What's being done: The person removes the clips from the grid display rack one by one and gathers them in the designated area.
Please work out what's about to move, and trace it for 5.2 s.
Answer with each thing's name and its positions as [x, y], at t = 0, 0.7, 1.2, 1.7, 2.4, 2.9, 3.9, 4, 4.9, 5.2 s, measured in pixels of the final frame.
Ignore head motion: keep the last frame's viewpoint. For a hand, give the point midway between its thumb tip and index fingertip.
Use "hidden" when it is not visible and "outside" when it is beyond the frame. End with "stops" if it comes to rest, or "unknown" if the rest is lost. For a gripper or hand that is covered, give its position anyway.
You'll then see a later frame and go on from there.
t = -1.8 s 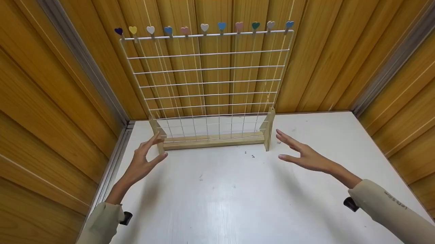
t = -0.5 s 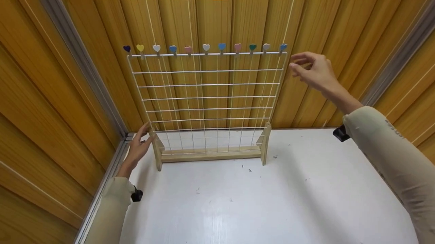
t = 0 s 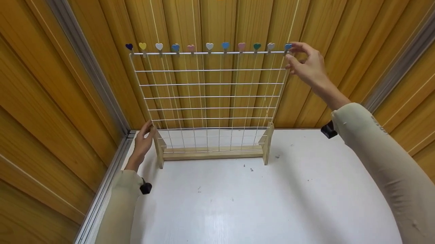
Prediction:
light blue heart clip: [288, 48] [287, 48] [288, 47] [294, 42] [261, 83] [241, 122] [220, 168] [221, 170] [222, 174] [222, 176]
right hand: [291, 52] [288, 47] [288, 46] [294, 40] [261, 84] [242, 123] [223, 172] [223, 173] [224, 176] [227, 169]

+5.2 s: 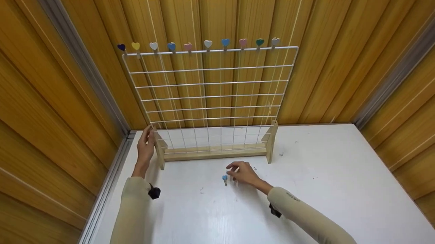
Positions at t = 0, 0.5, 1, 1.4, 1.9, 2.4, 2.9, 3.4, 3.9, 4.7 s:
white heart clip: [275, 42] [275, 42] [275, 42] [275, 42] [275, 42] [275, 43] [275, 42] [275, 42] [285, 35] [271, 89]
right hand: [231, 171] [247, 129] [275, 83] [287, 46] [277, 43] [273, 43] [274, 42] [275, 41] [284, 35] [272, 90]

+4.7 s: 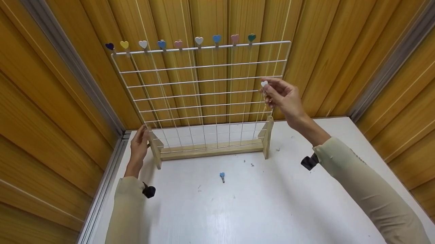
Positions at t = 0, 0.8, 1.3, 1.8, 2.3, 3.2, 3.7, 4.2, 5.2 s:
white heart clip: [264, 85] [251, 142] [246, 164] [242, 170] [236, 174] [232, 174] stops
right hand: [266, 86] [254, 145] [249, 166] [245, 173] [240, 177] [235, 177] [237, 175] [249, 149] [271, 33]

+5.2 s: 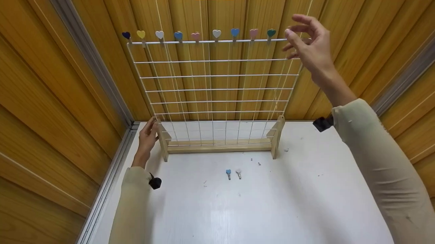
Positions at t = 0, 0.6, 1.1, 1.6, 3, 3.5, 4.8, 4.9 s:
green heart clip: [271, 33] [271, 33] [270, 34] [271, 33] [253, 139] [256, 160] [249, 170] [249, 170]
right hand: [292, 29] [273, 34] [273, 33] [274, 32] [258, 141] [260, 163] [253, 173] [252, 172]

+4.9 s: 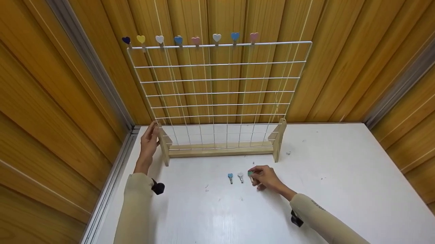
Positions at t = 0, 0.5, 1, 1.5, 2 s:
right hand: [254, 176] [253, 175] [258, 166] [266, 127] [266, 52]

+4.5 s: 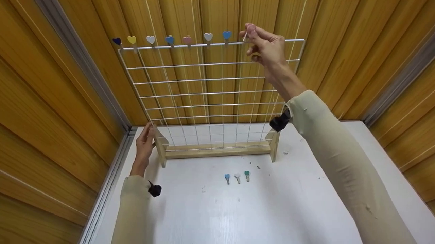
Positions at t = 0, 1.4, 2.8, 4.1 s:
pink heart clip: [249, 29] [245, 114] [249, 159] [256, 173]
right hand: [250, 30] [247, 116] [251, 163] [258, 175]

